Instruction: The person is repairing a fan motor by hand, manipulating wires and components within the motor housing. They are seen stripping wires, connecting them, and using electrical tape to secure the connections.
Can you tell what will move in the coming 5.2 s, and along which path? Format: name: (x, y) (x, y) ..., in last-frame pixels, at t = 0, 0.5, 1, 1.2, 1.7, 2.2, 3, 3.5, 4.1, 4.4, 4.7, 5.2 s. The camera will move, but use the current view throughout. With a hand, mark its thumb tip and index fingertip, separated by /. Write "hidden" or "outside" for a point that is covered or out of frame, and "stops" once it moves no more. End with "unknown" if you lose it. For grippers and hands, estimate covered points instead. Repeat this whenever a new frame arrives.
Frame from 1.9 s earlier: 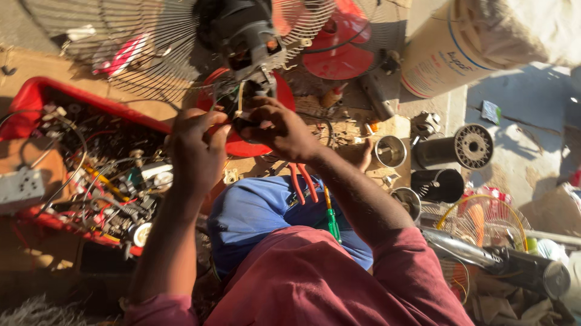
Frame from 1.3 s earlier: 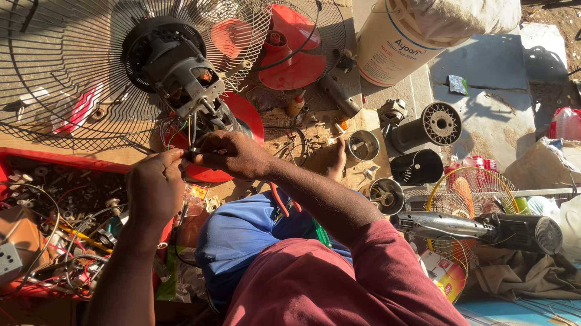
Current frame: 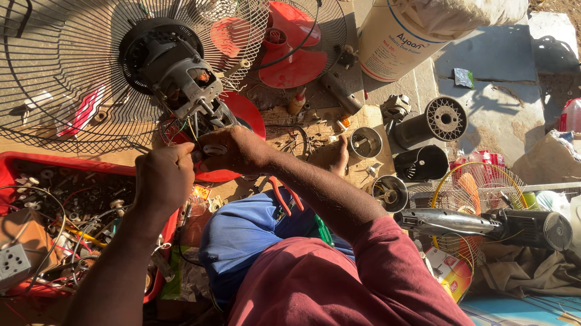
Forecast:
black electrical tape roll: (214, 150) (209, 151) (210, 151) (208, 151) hidden hidden (231, 153) (229, 157) (245, 154) (253, 152) (262, 151) (267, 163)
thin colored motor lead wires: (192, 129) (191, 130) (191, 129) (191, 130) (193, 130) (191, 130) (205, 129) (205, 128) (205, 123) (206, 125) (214, 136) (233, 181)
left hand: (186, 156)/(189, 146) (183, 152)/(184, 145) (185, 156)/(185, 143) (187, 154)/(186, 144) (188, 158)/(188, 149) (191, 151)/(190, 148) (205, 146)/(209, 144) (208, 144)/(207, 139) (205, 147)/(208, 135) (208, 141)/(208, 134) (222, 152)/(222, 149) (249, 197)/(249, 195)
right hand: (202, 171)/(196, 151) (194, 167)/(183, 153) (200, 174)/(186, 147) (195, 172)/(185, 152) (195, 169)/(189, 155) (197, 159)/(198, 153) (227, 150)/(222, 146) (227, 152)/(225, 151) (223, 159)/(223, 154) (236, 151)/(234, 149) (254, 158)/(250, 152) (242, 163)/(237, 150)

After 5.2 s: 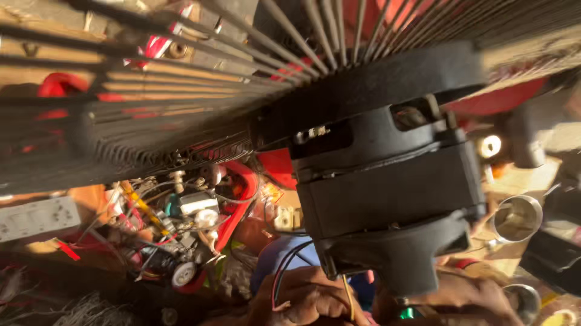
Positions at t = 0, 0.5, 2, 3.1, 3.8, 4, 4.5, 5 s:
black electrical tape roll: (398, 262) (402, 297) hidden (376, 216) (395, 207) (382, 201) (377, 204) (372, 206)
thin colored motor lead wires: (349, 294) (328, 254) (333, 162) (345, 162) (340, 159) (331, 154) (319, 150) (341, 146)
black cable with colored wire ends: hidden (364, 271) (329, 183) (361, 190) (352, 185) (343, 177) (332, 168) (359, 169)
left hand: (361, 322)/(361, 318) (344, 282)/(347, 280) (332, 195)/(341, 186) (336, 204)/(344, 177) (349, 202)/(354, 191) (337, 187)/(344, 175) (318, 175)/(329, 165) (273, 292)/(289, 175)
right hand: (376, 287)/(377, 264) (385, 304)/(382, 282) (350, 215)/(339, 203) (372, 219)/(361, 206) (381, 207)/(372, 194) (363, 202)/(356, 189) (337, 196)/(335, 190) (375, 200)/(362, 191)

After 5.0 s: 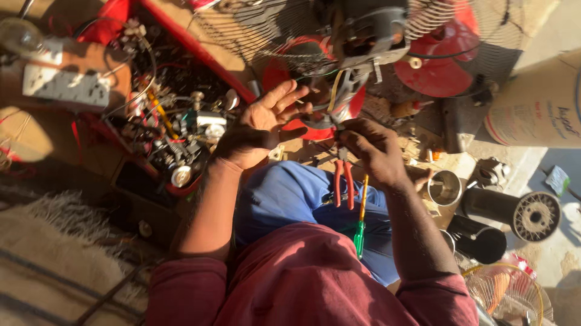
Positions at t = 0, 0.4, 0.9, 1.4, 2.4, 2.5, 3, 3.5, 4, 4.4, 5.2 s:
black electrical tape roll: (348, 140) (365, 144) (375, 143) (374, 145) (365, 156) (365, 157) (371, 163) (369, 157) (369, 140) (366, 146) (316, 126)
thin colored motor lead wires: (335, 89) (361, 82) (380, 81) (379, 85) (373, 101) (373, 101) (377, 103) (359, 103) (351, 88) (345, 92) (301, 84)
black cable with colored wire ends: (345, 106) (359, 110) (375, 109) (373, 112) (366, 125) (367, 124) (373, 134) (363, 132) (357, 123) (349, 116) (310, 94)
left hand: (277, 147)/(298, 89) (226, 154)/(254, 108) (236, 214)/(233, 232) (229, 228)/(228, 248) (255, 144)/(252, 151) (256, 153)/(248, 162) (261, 157)/(254, 165) (254, 199)/(247, 201) (353, 122)/(349, 107) (349, 126)/(346, 124) (300, 110)/(302, 107)
right hand: (350, 134)/(342, 130) (368, 131)/(361, 126) (381, 127)/(374, 128) (379, 127)/(371, 126) (371, 141)/(363, 138) (371, 144)/(363, 139) (376, 150)/(369, 143) (370, 151)/(365, 144) (369, 141)/(366, 132) (366, 139)/(359, 129) (308, 130)/(307, 118)

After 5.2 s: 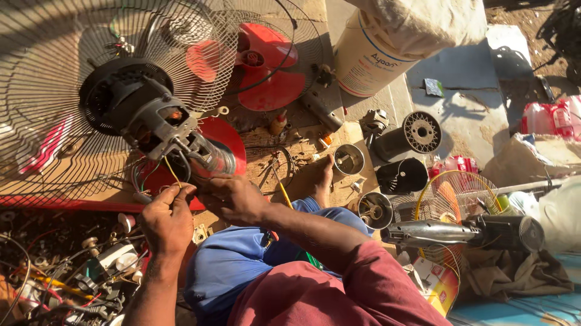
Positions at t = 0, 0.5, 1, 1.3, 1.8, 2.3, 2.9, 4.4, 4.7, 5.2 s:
black electrical tape roll: (211, 192) (215, 187) (262, 183) (273, 193) hidden hidden (278, 205) (263, 245) stops
thin colored motor lead wires: (172, 170) (161, 169) (197, 173) (211, 200) hidden hidden (224, 191) (202, 149) stops
black cable with colored wire ends: (187, 172) (187, 171) (228, 186) hidden hidden hidden (250, 200) (215, 170) stops
left hand: (188, 189)/(190, 186) (180, 185)/(181, 180) (221, 192)/(224, 186) (238, 219)/(240, 213) (265, 210)/(267, 206) (300, 185)/(302, 181) (238, 203)/(240, 197) (214, 182)/(211, 176) (208, 173)/(205, 169) (222, 183)/(216, 172)
right hand: (206, 200)/(199, 191) (215, 195)/(207, 186) (255, 191)/(249, 184) (259, 196)/(258, 193) unknown

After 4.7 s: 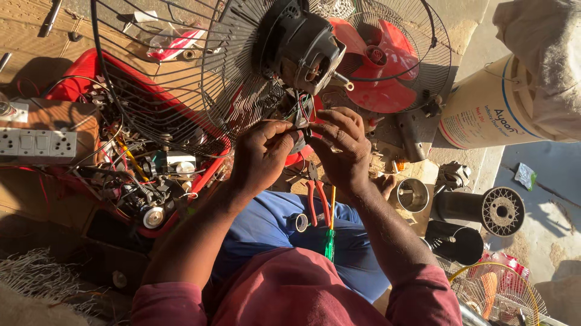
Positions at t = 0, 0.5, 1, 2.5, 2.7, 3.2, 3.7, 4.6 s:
thin colored motor lead wires: (300, 110) (301, 113) (292, 115) (307, 101) (308, 98) (300, 103) stops
black cable with colored wire ends: (302, 131) (302, 132) (291, 129) hidden hidden (293, 119) (291, 121) (292, 125)
left hand: (295, 134)/(294, 129) (304, 148)/(303, 136) (282, 134)/(276, 138) (297, 125)/(296, 127) (292, 112)/(290, 123) (290, 114)/(289, 124) (283, 120)/(287, 119) (285, 132)/(285, 130)
right hand: (310, 141)/(312, 126) (315, 136)/(316, 127) (302, 137)/(301, 126) (311, 122)/(309, 112) (314, 123)/(313, 112) (303, 126)/(302, 111) (306, 124)/(305, 120) (302, 135)/(300, 127)

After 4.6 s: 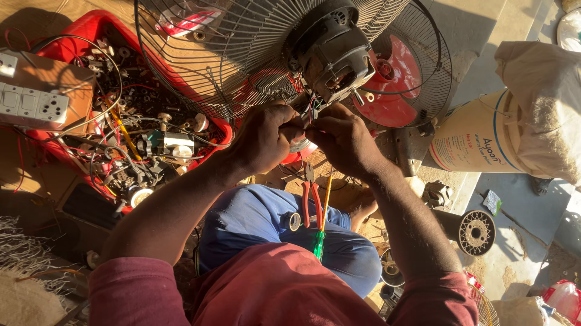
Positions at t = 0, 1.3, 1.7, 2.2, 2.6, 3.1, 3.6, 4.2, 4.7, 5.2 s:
thin colored motor lead wires: (310, 107) (307, 108) (307, 108) (307, 109) (321, 112) stops
black cable with colored wire ends: (304, 125) (264, 134) (262, 131) (273, 133) (274, 140) (283, 146) (298, 157) stops
left hand: (294, 131)/(294, 129) (214, 119)/(214, 122) (240, 130)/(239, 119) (261, 145)/(259, 136) (264, 151)/(261, 145) (272, 166)/(278, 163) (260, 206)/(296, 186) (341, 188)/(347, 183) (319, 186)/(336, 185) (327, 175)/(336, 185)
right hand: (310, 136)/(309, 128) (341, 139)/(348, 129) (276, 147)/(277, 145) (304, 132)/(297, 127) (320, 127)/(312, 124) (289, 157)/(282, 155) (367, 175)/(327, 166) (339, 191)/(354, 142) (362, 161)/(357, 136) (343, 166)/(352, 150)

